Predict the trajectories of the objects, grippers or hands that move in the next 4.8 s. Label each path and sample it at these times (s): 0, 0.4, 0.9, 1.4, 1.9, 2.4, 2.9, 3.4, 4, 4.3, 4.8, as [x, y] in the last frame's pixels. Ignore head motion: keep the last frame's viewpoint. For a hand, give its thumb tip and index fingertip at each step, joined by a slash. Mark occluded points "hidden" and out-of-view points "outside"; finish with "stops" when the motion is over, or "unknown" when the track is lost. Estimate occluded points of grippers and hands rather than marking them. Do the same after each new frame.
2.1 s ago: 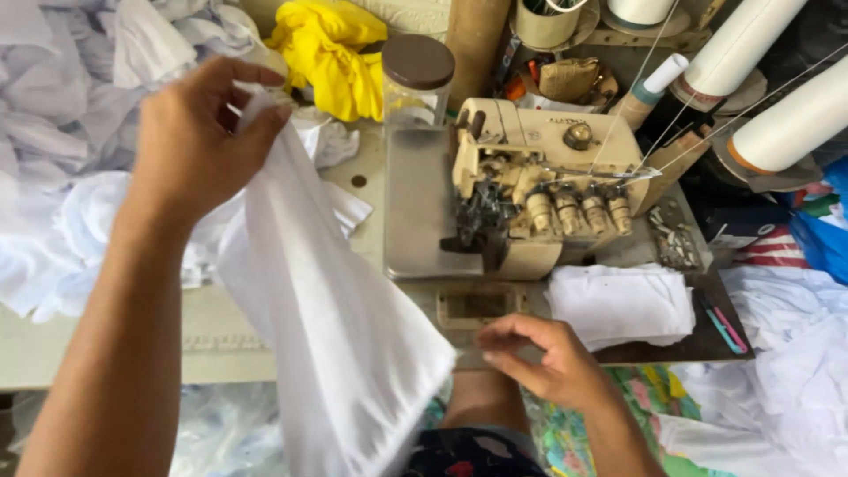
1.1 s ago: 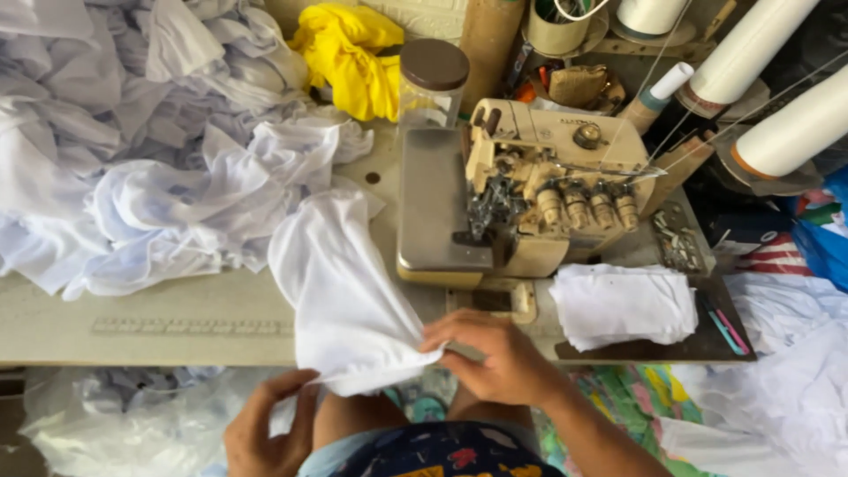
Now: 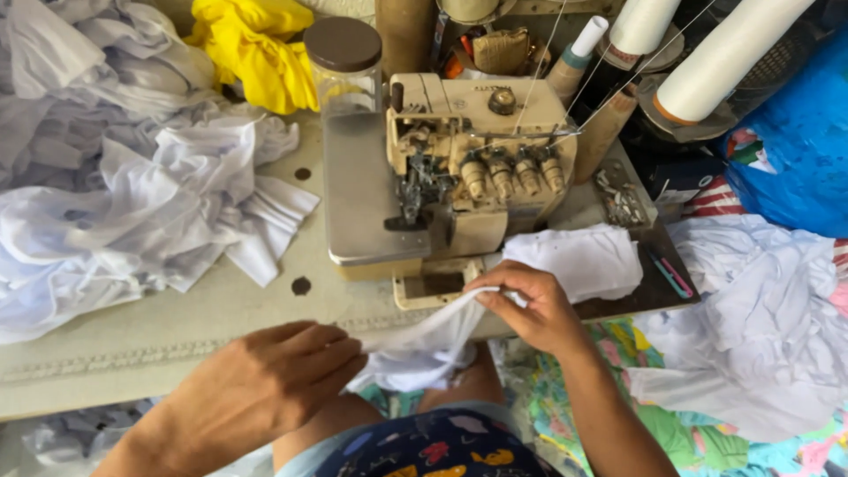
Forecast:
white fabric garment: [417, 342] [423, 345] [410, 319] [398, 299] [396, 293] [398, 306] [396, 311] [396, 309] [393, 306] [390, 298] [387, 261]
left hand: [341, 382]/[357, 362] [421, 420]/[425, 415] [420, 300]/[415, 293] [385, 248]/[365, 253] [375, 235]/[362, 226] [385, 375]/[373, 368] [394, 433]/[395, 427] [431, 452]/[442, 447] [374, 311]/[354, 298] [365, 303]/[366, 284] [357, 217]/[343, 189]
right hand: [479, 296]/[469, 288] [444, 289]/[440, 285] [440, 304]/[433, 295] [436, 238]/[431, 233] [438, 231]/[439, 228] [434, 355]/[448, 347] [438, 376]/[443, 372] [435, 389]/[441, 384] [444, 385]/[446, 382] [441, 364]/[444, 363] [430, 260]/[439, 266]

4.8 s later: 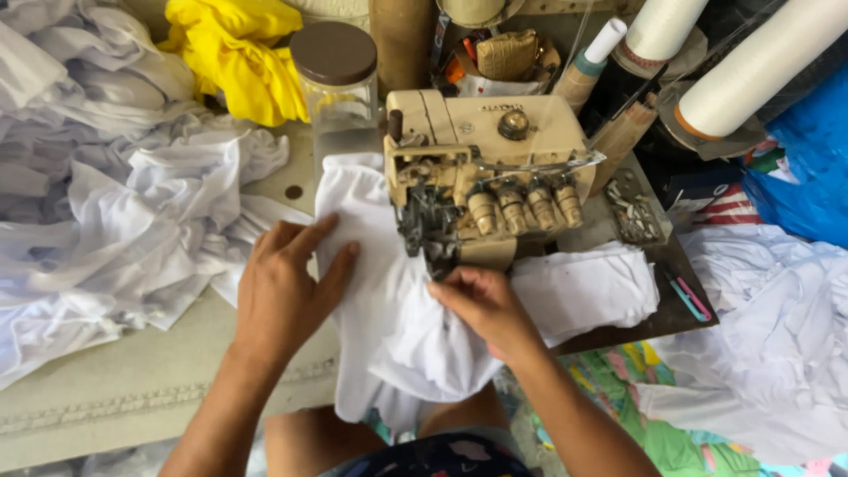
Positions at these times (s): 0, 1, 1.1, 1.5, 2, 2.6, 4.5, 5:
white fabric garment: [384, 298] [386, 288] [388, 290] [394, 287] [379, 288] [374, 259] [631, 391] [682, 391]
left hand: [350, 254]/[333, 223] [465, 458]/[481, 424] [465, 457]/[486, 423] [448, 377]/[452, 401] [367, 322]/[309, 306] [329, 251]/[315, 238] unknown
right hand: [431, 292]/[440, 298] [489, 418]/[498, 359] [493, 414]/[494, 362] [520, 394]/[533, 340] [492, 422]/[497, 410] [437, 379]/[438, 374] [644, 375]/[641, 351] [731, 362]/[726, 338]

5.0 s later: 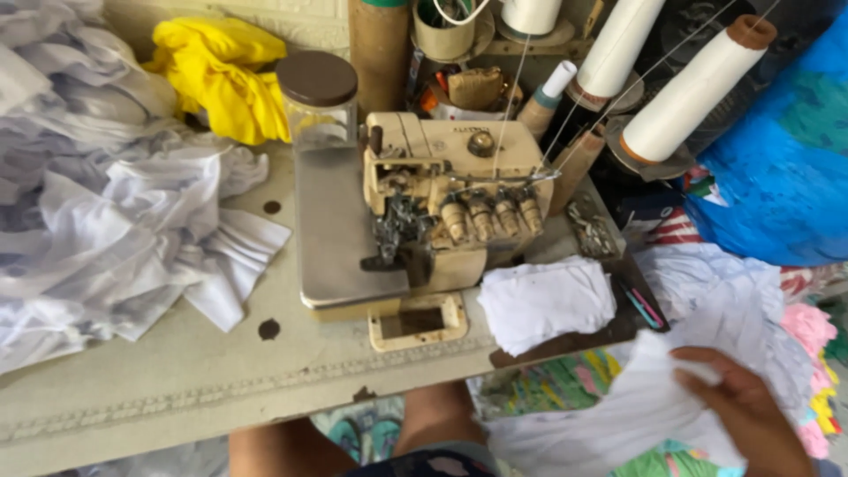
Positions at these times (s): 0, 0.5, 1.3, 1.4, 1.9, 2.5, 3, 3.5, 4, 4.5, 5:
white fabric garment: hidden hidden outside outside [373, 464] [408, 464] [381, 465] [394, 435] [406, 409] [393, 407] [373, 363]
left hand: [397, 292]/[384, 233] outside outside outside/[348, 470] [370, 433]/[374, 360] outside/[326, 472] outside/[309, 465] outside [408, 455]/[420, 456] [404, 376]/[401, 371] [363, 298]/[343, 300]
right hand: [684, 374]/[678, 352] [682, 311]/[690, 284] outside/[363, 431] [381, 471]/[377, 441] [364, 436]/[371, 395] [528, 363]/[511, 319] [454, 394]/[451, 357] [449, 354]/[442, 345] [416, 361]/[421, 355] [419, 378]/[413, 368] [416, 285]/[409, 281]

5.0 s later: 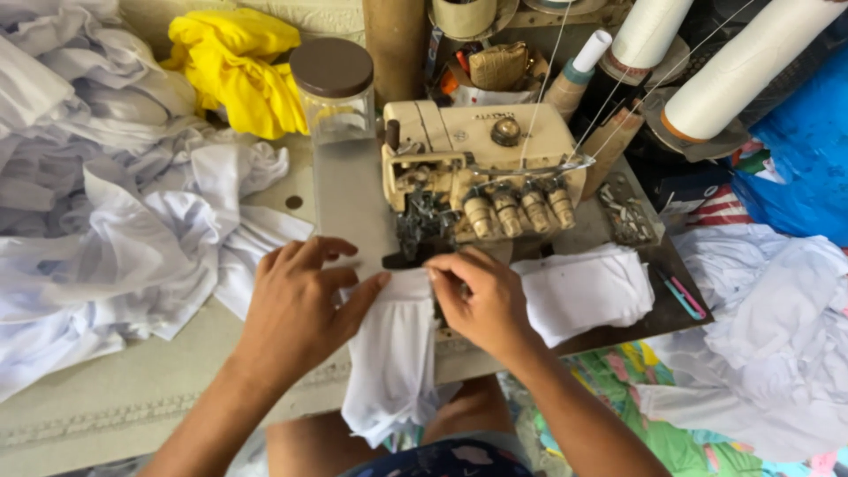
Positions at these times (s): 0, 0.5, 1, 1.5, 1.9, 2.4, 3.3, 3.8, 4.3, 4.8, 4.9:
white fabric garment: [394, 351] [390, 348] [392, 347] [392, 366] [404, 362] [410, 350] [379, 285] [382, 295] [384, 292] [375, 292] [372, 283]
left hand: [382, 287]/[364, 289] [368, 273]/[350, 273] [393, 437]/[388, 428] outside [428, 367]/[426, 348] [425, 314]/[413, 275] [407, 339]/[355, 321] [442, 474]/[456, 437] [458, 427]/[460, 421] [381, 331]/[337, 319] [358, 330]/[318, 325]
right hand: [436, 273]/[429, 269] [435, 264]/[437, 260] [440, 398]/[452, 394] [441, 434]/[442, 425] [441, 434]/[443, 434] [441, 402]/[443, 405] [445, 314]/[461, 330] [473, 411]/[487, 342] [499, 394]/[506, 339] [498, 409]/[497, 385] [477, 421]/[472, 411]

